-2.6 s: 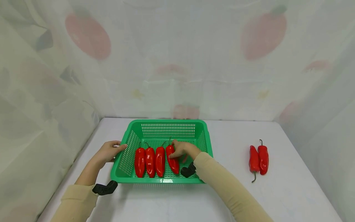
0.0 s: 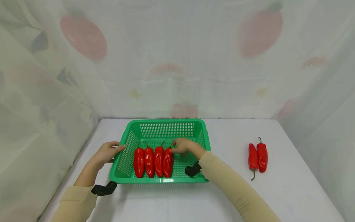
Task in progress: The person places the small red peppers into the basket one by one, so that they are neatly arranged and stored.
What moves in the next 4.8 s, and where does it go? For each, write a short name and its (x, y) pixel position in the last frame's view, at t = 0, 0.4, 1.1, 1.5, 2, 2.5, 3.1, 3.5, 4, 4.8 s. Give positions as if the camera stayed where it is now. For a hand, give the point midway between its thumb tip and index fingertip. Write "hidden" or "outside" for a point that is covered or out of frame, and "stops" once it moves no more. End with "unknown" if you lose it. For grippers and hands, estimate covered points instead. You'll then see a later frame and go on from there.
right hand: (167, 149) (168, 146) (171, 140) (177, 134) (189, 129) (206, 129) (227, 129) (240, 132) (257, 138) (266, 146)

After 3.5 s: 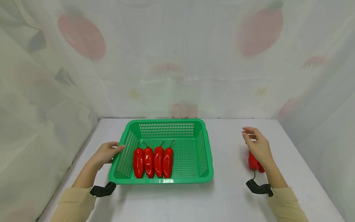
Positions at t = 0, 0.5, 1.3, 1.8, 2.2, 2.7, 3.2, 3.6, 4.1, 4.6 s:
small red pepper: (262, 166) (262, 166) (262, 166) (262, 157) (262, 157) (263, 157) (263, 156) (264, 152) (260, 147) (253, 142)
right hand: (241, 131) (257, 138) (266, 146) (263, 150) (261, 151) (261, 151) (262, 150) (263, 146) (260, 141) (253, 136)

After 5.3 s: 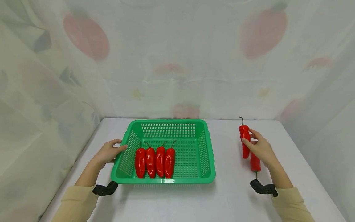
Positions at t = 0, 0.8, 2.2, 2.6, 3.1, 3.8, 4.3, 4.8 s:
small red pepper: (245, 141) (229, 137) (198, 139) (192, 143) (186, 146) (182, 152) (181, 155) (182, 157)
right hand: (244, 134) (227, 130) (192, 131) (186, 136) (181, 140) (176, 146) (175, 150) (175, 152)

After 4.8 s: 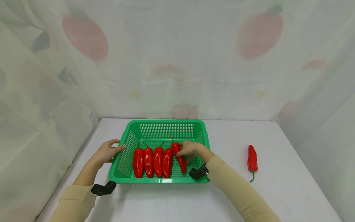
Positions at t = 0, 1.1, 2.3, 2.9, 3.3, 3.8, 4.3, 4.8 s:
right hand: (173, 152) (172, 151) (174, 153) (174, 153) (175, 150) (175, 147) (176, 142) (181, 138)

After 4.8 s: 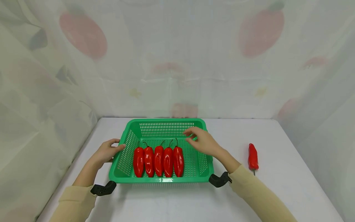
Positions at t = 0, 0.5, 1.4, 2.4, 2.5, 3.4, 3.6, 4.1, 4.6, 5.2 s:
small red pepper: (253, 157) (253, 157) (253, 157) (253, 157) (253, 157) (253, 157) (252, 157) (248, 156) (243, 154) (243, 152)
right hand: (182, 137) (191, 134) (218, 136) (250, 148) (251, 149) (253, 156) (253, 156) (248, 155) (245, 152) (245, 151)

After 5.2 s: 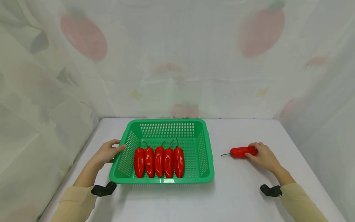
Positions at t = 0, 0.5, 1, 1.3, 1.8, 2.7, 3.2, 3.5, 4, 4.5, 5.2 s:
small red pepper: (243, 152) (242, 151) (245, 153) (244, 153) (240, 153) (239, 154) (239, 154) (240, 151) (239, 149) (236, 144) (229, 136)
right hand: (245, 152) (245, 154) (244, 152) (243, 151) (240, 148) (235, 148) (235, 148) (236, 147) (237, 143) (234, 138) (227, 131)

